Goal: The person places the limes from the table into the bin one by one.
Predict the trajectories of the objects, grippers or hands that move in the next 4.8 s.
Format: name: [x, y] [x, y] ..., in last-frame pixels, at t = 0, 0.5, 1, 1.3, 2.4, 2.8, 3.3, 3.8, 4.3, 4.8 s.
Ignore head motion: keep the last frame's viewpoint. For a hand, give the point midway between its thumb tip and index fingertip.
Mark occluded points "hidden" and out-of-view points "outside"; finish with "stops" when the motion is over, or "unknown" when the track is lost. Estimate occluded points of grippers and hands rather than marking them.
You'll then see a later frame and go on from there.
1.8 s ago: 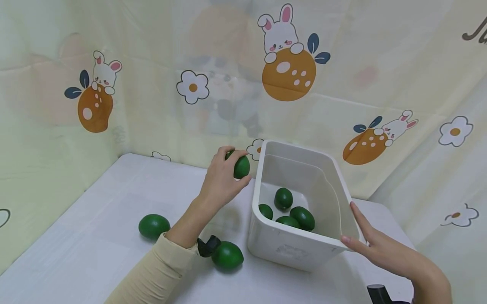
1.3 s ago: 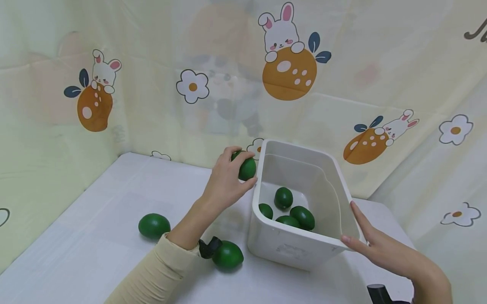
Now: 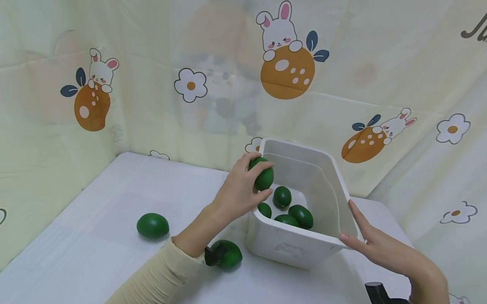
green lime: [262, 174] [274, 178] [281, 186] [281, 186] hidden hidden hidden hidden hidden hidden
left hand: [279, 177] [292, 184] [299, 192] [298, 191] [296, 190] [295, 189] [294, 188] [278, 171] [255, 181] [233, 209]

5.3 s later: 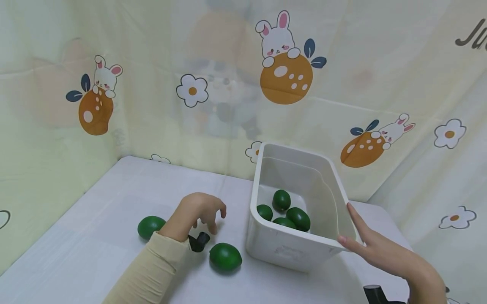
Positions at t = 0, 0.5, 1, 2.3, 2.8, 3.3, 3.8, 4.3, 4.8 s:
green lime: [225, 258] [225, 258] [226, 259] [226, 261] [227, 248] [225, 228] [225, 227] [224, 218] [226, 208]
left hand: [229, 225] [243, 237] [247, 247] [245, 256] [246, 242] [242, 225] [243, 228] [241, 221] [240, 212]

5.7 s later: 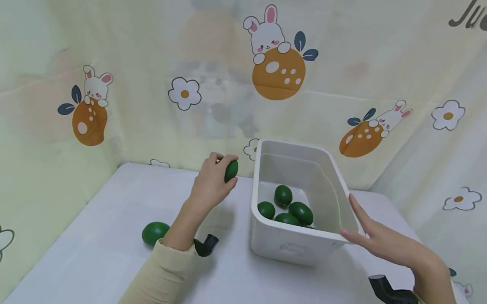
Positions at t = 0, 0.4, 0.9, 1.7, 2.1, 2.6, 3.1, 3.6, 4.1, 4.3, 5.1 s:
green lime: [228, 170] [233, 165] [244, 166] [276, 178] [283, 183] [284, 187] [282, 188] hidden hidden hidden hidden
left hand: [245, 167] [252, 164] [264, 166] [296, 182] [301, 188] [303, 193] [302, 194] [300, 198] [298, 194] [297, 191] [253, 166]

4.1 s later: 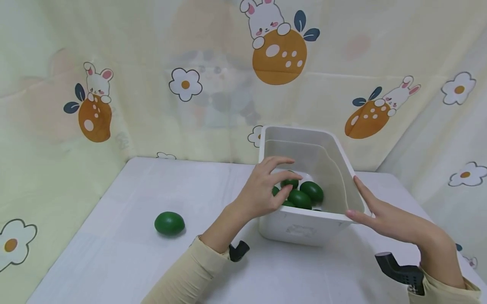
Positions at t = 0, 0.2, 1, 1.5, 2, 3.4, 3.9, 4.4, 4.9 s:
green lime: [170, 224] [170, 224] [170, 224] [170, 224] [170, 224] [170, 218] [198, 203] [211, 194] [216, 192]
left hand: [302, 181] [300, 178] [256, 155] [223, 175] [191, 197] [198, 208] [220, 195] [230, 187] [232, 190]

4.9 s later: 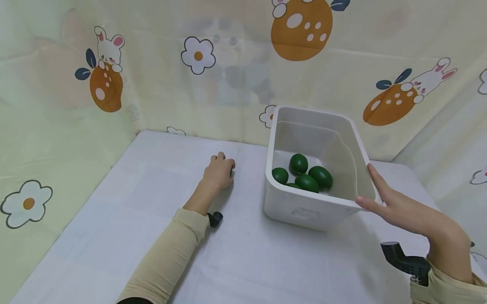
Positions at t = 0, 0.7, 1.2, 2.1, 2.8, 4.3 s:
green lime: [225, 172] [226, 164] [224, 151] [225, 135] [238, 131] [272, 145]
left hand: [241, 172] [244, 165] [242, 153] [243, 136] [258, 135] [291, 151]

